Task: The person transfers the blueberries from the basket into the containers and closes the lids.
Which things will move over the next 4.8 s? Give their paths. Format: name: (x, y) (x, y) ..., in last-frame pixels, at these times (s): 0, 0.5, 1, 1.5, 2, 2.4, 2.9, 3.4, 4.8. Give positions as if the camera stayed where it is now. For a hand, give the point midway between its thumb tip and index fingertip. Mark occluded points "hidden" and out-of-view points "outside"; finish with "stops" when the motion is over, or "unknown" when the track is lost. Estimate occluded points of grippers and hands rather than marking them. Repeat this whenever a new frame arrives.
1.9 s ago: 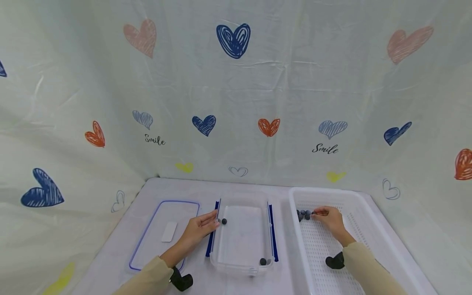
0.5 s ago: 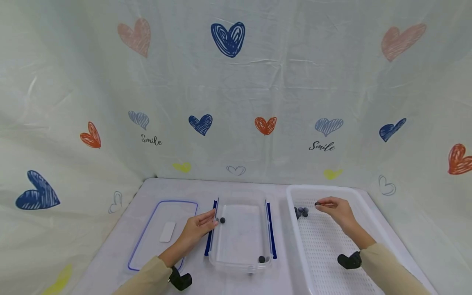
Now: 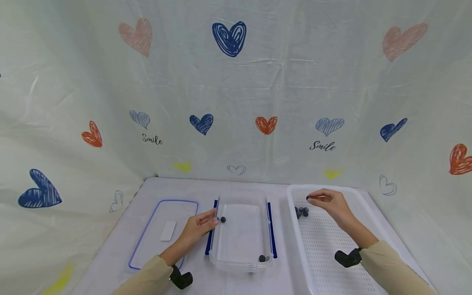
dark blueberry: (308, 197) (297, 198) (282, 200) (265, 209) (254, 222) (251, 225) (261, 238) stops
right hand: (309, 200) (297, 200) (282, 202) (264, 211) (253, 224) (250, 229) (251, 228) (268, 212) (308, 207)

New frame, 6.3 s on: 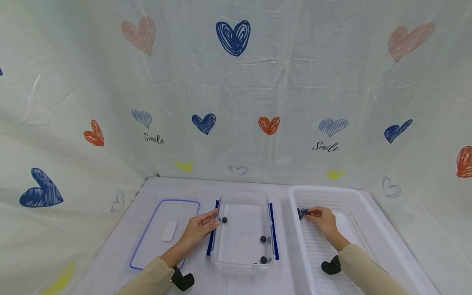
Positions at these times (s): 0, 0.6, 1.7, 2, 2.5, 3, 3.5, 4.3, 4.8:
dark blueberry: (308, 214) (309, 211) (309, 204) (305, 208) (298, 210) (287, 210) (277, 212) (261, 220) (256, 223)
right hand: (307, 217) (310, 213) (310, 205) (305, 209) (299, 211) (287, 211) (276, 212) (261, 220) (256, 225)

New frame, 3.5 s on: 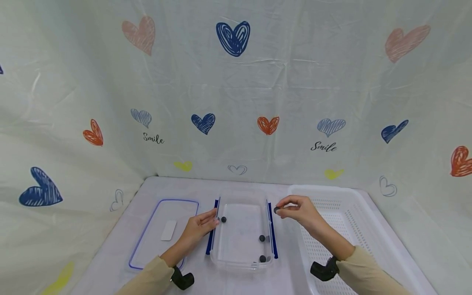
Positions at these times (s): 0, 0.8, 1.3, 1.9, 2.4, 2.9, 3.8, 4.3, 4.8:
dark blueberry: (277, 210) (260, 218) (256, 222) (256, 237) stops
right hand: (275, 211) (260, 219) (255, 224) (255, 226) (263, 215) (278, 205) (301, 202) (307, 204) (308, 207)

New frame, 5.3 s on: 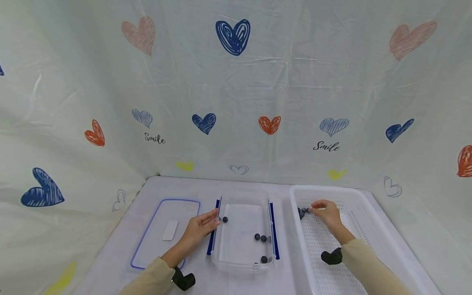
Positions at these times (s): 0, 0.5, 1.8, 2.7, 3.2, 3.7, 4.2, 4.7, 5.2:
lighter blue blueberry: (308, 211) (309, 210) (310, 211) (319, 205) (320, 199) (316, 195) (306, 194) (295, 193) (284, 191)
right hand: (311, 210) (310, 211) (311, 213) (320, 207) (322, 199) (317, 196) (306, 195) (296, 193) (284, 192)

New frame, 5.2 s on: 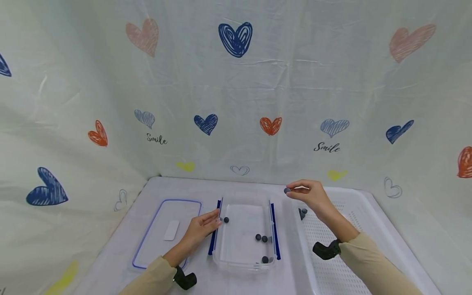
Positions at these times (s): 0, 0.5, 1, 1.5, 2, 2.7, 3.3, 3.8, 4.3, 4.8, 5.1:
lighter blue blueberry: (286, 191) (273, 193) (264, 199) (256, 206) (254, 248) stops
right hand: (285, 192) (274, 196) (265, 202) (259, 209) (261, 207) (285, 200) (301, 203) (304, 209) (302, 216) (301, 221) (301, 222)

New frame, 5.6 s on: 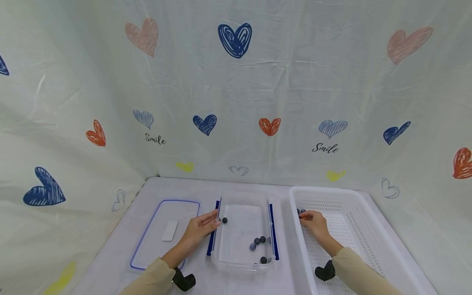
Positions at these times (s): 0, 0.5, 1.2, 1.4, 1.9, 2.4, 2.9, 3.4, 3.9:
dark blueberry: (300, 217) (300, 217) (300, 216) (301, 215) (305, 212) (308, 211) (303, 207) (291, 206) (277, 205)
right hand: (299, 221) (299, 222) (301, 220) (303, 218) (306, 216) (309, 213) (304, 211) (291, 209) (276, 208)

